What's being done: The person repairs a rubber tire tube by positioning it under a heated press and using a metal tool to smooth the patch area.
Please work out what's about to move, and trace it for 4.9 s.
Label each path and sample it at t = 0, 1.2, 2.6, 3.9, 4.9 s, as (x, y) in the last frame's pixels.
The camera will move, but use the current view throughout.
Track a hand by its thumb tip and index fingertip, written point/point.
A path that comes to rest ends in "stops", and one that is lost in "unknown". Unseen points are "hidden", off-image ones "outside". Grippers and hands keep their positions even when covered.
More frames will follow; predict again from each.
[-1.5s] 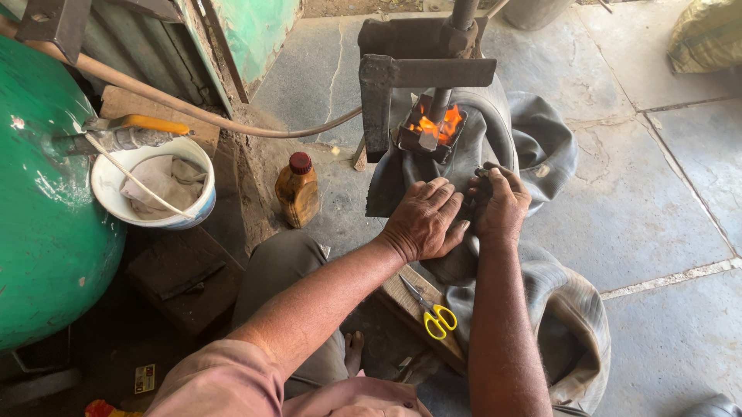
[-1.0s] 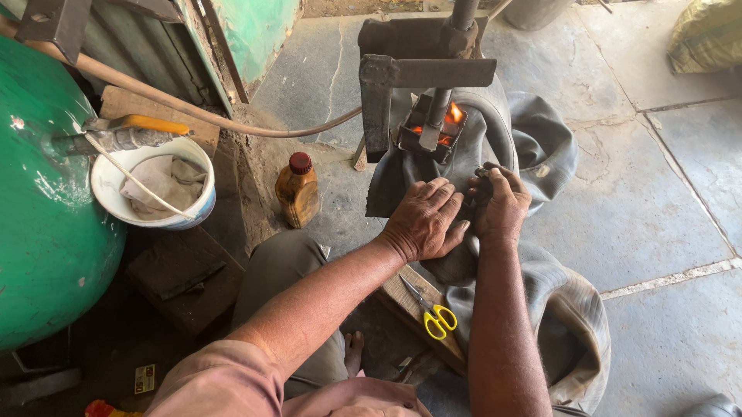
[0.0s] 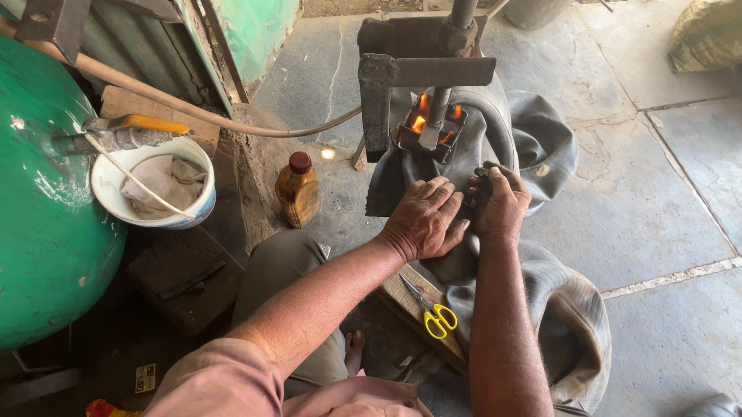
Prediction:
small pale and dark scrap piece: (482, 171) (483, 171) (481, 170) (515, 265) (512, 265)
right hand: (496, 170)/(490, 165) (496, 170)/(490, 165) (495, 169)/(489, 163) (530, 264)/(524, 259) (527, 266)/(520, 260)

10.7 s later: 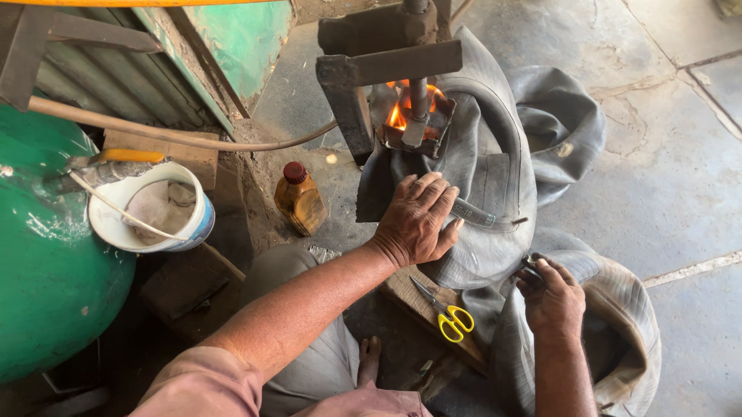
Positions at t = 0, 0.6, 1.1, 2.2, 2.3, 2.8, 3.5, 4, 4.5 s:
small pale and dark scrap piece: (530, 263) (527, 265) (542, 260) (471, 148) stops
right hand: (544, 263)/(539, 257) (536, 265)/(536, 257) (550, 261)/(553, 255) (475, 150)/(479, 146) stops

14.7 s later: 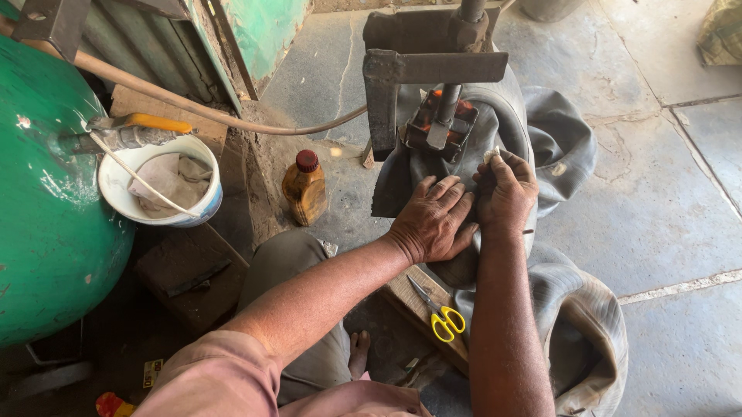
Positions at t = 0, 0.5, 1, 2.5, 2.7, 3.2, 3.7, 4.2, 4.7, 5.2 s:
small pale and dark scrap piece: (490, 154) (491, 154) (491, 155) (483, 166) (481, 168) (478, 167) (479, 159) (469, 140) (467, 116) hidden
left hand: (475, 228)/(468, 193) (475, 228)/(468, 194) (475, 228)/(468, 192) (449, 248)/(437, 203) (425, 270)/(416, 227) (372, 232)/(367, 231) (397, 248)/(385, 256) (402, 255)/(387, 253) stops
right hand: (499, 156)/(500, 153) (498, 157)/(500, 153) (498, 157)/(500, 153) (485, 163)/(491, 156) (482, 165)/(487, 158) (481, 165)/(485, 159) (485, 157)/(487, 153) (476, 139)/(476, 140) (475, 116)/(479, 110) (483, 118)/(480, 110)

